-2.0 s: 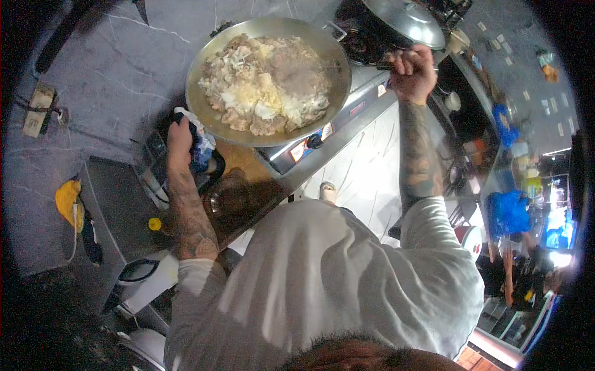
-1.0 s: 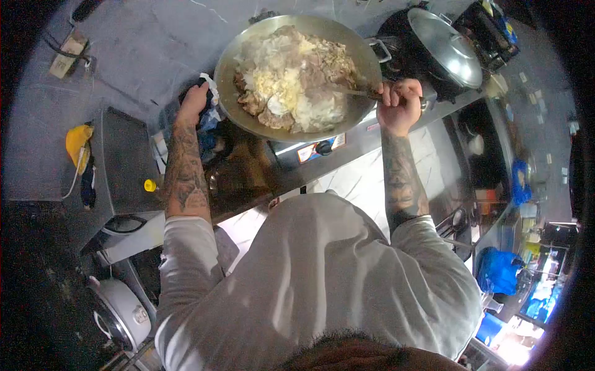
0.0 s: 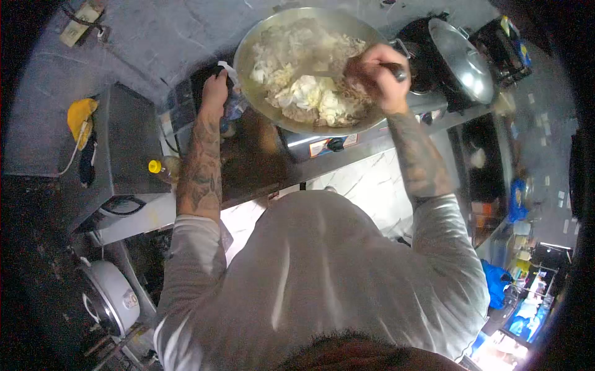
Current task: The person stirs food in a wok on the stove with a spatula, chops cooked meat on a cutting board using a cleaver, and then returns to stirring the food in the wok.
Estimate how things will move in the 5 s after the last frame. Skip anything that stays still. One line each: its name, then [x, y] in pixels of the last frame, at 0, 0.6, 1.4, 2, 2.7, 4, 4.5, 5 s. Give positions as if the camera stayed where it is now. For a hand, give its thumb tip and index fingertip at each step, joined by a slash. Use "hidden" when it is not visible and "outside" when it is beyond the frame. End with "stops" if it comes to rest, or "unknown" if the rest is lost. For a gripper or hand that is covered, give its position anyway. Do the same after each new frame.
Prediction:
metal spatula with black handle: [344, 74] [381, 101] [393, 80] [393, 100] [374, 91] [395, 79] [381, 93] [375, 82]
blue and white cloth: [232, 93] [236, 99] [237, 102] [240, 109] [239, 105] stops
left hand: [226, 70]/[225, 75] [230, 75]/[228, 80] [228, 81]/[231, 84] [232, 87]/[235, 93] [229, 87]/[228, 91] [230, 84]/[229, 88] [233, 84]/[238, 88] [232, 81]/[232, 85]
right hand: [370, 67]/[367, 70] [462, 111]/[457, 117] [475, 79]/[468, 85] [462, 107]/[458, 114] [386, 105]/[387, 106] [454, 74]/[452, 83] [434, 97]/[432, 107] [418, 74]/[417, 78]

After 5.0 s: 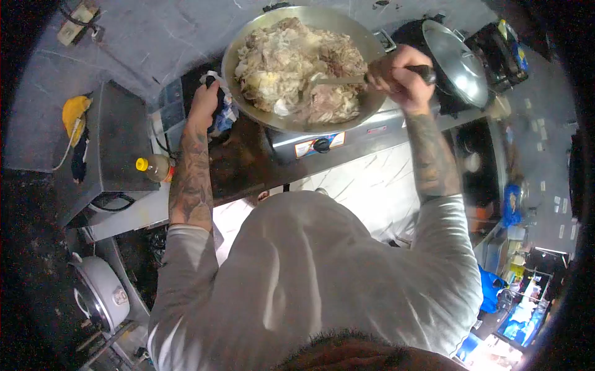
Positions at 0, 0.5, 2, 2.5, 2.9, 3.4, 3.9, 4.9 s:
metal spatula with black handle: [353, 81] [358, 87] [379, 88] [350, 60] [366, 71] [384, 31] [350, 12] [336, 73]
blue and white cloth: [224, 104] [223, 105] [221, 105] [222, 104] [222, 105] [216, 98] [216, 97] [215, 93]
sliced meat and onion mixture: [300, 71] [301, 73] [297, 72] [296, 71] [298, 72] [294, 72] [296, 70] [286, 78]
left hand: [218, 81]/[219, 85] [216, 81]/[215, 87] [217, 80]/[219, 86] [219, 83]/[217, 88] [218, 78]/[219, 81] [212, 75]/[217, 81] [212, 71]/[211, 78] [206, 75]/[212, 82]
right hand: [398, 72]/[399, 77] [415, 77]/[413, 87] [432, 86]/[433, 90] [401, 47]/[400, 55] [426, 58]/[424, 67] [476, 50]/[456, 42] outside [415, 107]/[406, 110]

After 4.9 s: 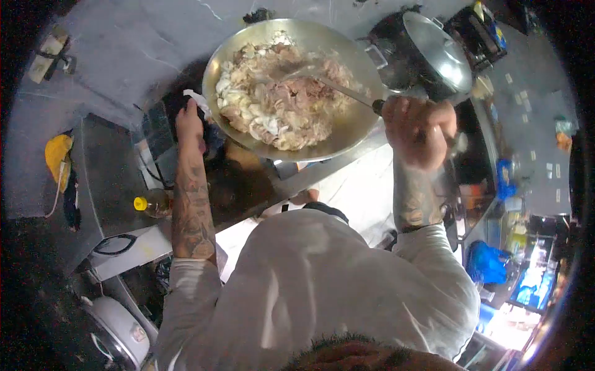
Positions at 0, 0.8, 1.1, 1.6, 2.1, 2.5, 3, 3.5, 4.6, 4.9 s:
metal spatula with black handle: [353, 95] [348, 94] [379, 54] [354, 74] [383, 66] [363, 89] [360, 16] [290, 14] [365, 53] [405, 81]
blue and white cloth: [205, 116] [206, 125] [204, 126] [204, 124] [204, 126] [207, 126] [212, 132] [211, 131] [213, 131] [217, 133]
sliced meat and onion mixture: [284, 95] [281, 93] [297, 86] [290, 92] [293, 89] [286, 85] [284, 88] [282, 84] [292, 86] [295, 87]
left hand: [193, 98]/[199, 104] [193, 106]/[194, 110] [195, 105]/[198, 107] [197, 100]/[195, 103] [198, 103]/[187, 112] [202, 99]/[193, 105] [197, 113]/[192, 119] [190, 115]/[194, 118] [196, 115]/[195, 120] [202, 110]/[202, 115]
right hand: [437, 129]/[426, 130] [371, 98]/[374, 103] [459, 62]/[454, 64] [392, 75]/[392, 79] [441, 47]/[440, 58] [392, 89]/[393, 90] [438, 2]/[421, 8] outside [432, 38]/[431, 42] [496, 115]/[487, 118]

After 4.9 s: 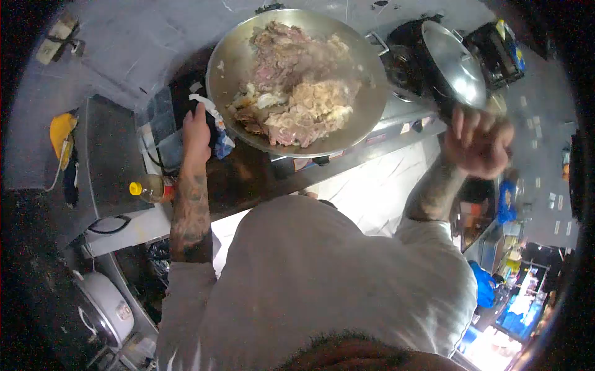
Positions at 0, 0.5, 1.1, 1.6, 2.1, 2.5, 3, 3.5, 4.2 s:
metal spatula with black handle: [409, 96] [303, 97] [336, 74] [325, 83] [258, 103] [202, 104] [331, 38] [281, 116] [296, 56]
sliced meat and onion mixture: [297, 88] [283, 83] [285, 90] [285, 86] [282, 97] [290, 91] [294, 83] [292, 94] [292, 87]
left hand: [203, 102]/[204, 106] [205, 106]/[200, 111] [203, 107]/[208, 114] [204, 110]/[204, 116] [199, 108]/[211, 109] [211, 113]/[207, 115] [205, 109]/[213, 110] stops
right hand: [503, 145]/[494, 147] [321, 113]/[325, 115] [436, 74]/[433, 77] [358, 91]/[359, 88] [329, 3]/outside [208, 115]/[193, 112] outside [306, 63]/[295, 61] outside

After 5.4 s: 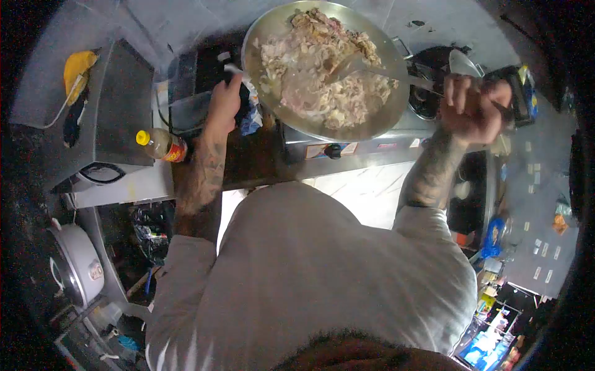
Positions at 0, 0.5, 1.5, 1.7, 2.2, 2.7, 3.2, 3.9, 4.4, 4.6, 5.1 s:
metal spatula with black handle: [400, 78] [306, 122] [437, 103] [400, 92] [389, 89] [408, 72] [355, 29] [381, 58] [418, 58] [441, 51] [389, 41]
left hand: [239, 74]/[242, 80] [244, 81]/[231, 85] [240, 77]/[245, 81] [242, 76]/[244, 82] [240, 77]/[240, 83] [242, 73]/[235, 82] [244, 74]/[246, 80] [246, 69]/[240, 74] [232, 74]/[229, 76] [238, 71]/[237, 75] [234, 80]/[230, 87]
right hand: [487, 101]/[490, 97] [307, 178]/[294, 171] [509, 133]/[511, 128] [464, 105]/[462, 107] [453, 99]/[451, 96] [468, 82]/[469, 84] [404, 17]/[403, 18] [441, 55]/[437, 59] [479, 56]/[478, 55] [510, 60]/[496, 58] [419, 24]/[409, 34]

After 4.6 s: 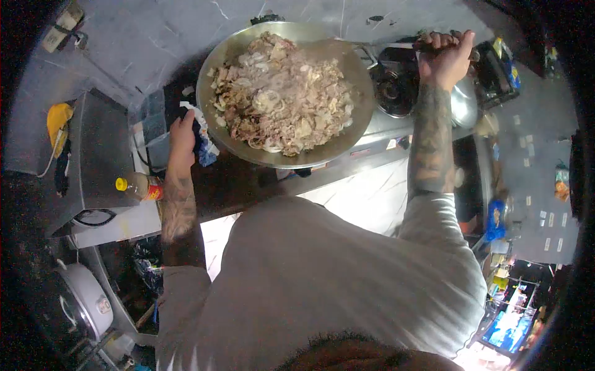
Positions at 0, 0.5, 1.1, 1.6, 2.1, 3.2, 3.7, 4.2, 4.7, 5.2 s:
metal spatula with black handle: [386, 45] [344, 46] [316, 63] [299, 99] [334, 100] [342, 63] [326, 17] [353, 48] [353, 47] [307, 7]
blue and white cloth: [204, 134] [206, 141] [208, 137] [208, 139] [208, 139] [199, 133] [200, 136] [203, 132] [201, 130] [199, 123]
sliced meat and onion mixture: [282, 95] [277, 92] [264, 105] [264, 99] [266, 99] [277, 85] [278, 88] [282, 89] [286, 84] [276, 92]
left hand: [193, 110]/[196, 112] [192, 119]/[192, 124] [192, 114]/[194, 119] [193, 113]/[197, 114] [192, 114]/[196, 117] [188, 110]/[187, 118] [189, 112]/[183, 117] [187, 110]/[189, 113] [189, 105]/[188, 110] [190, 105]/[182, 110]
right hand: [468, 34]/[451, 37] [371, 20]/[364, 33] [344, 16]/[347, 26] [316, 101]/[319, 104] [407, 113]/[407, 124] [400, 52]/[404, 61] outside/[381, 4] [393, 42]/[399, 47] [400, 20]/[403, 30] outside

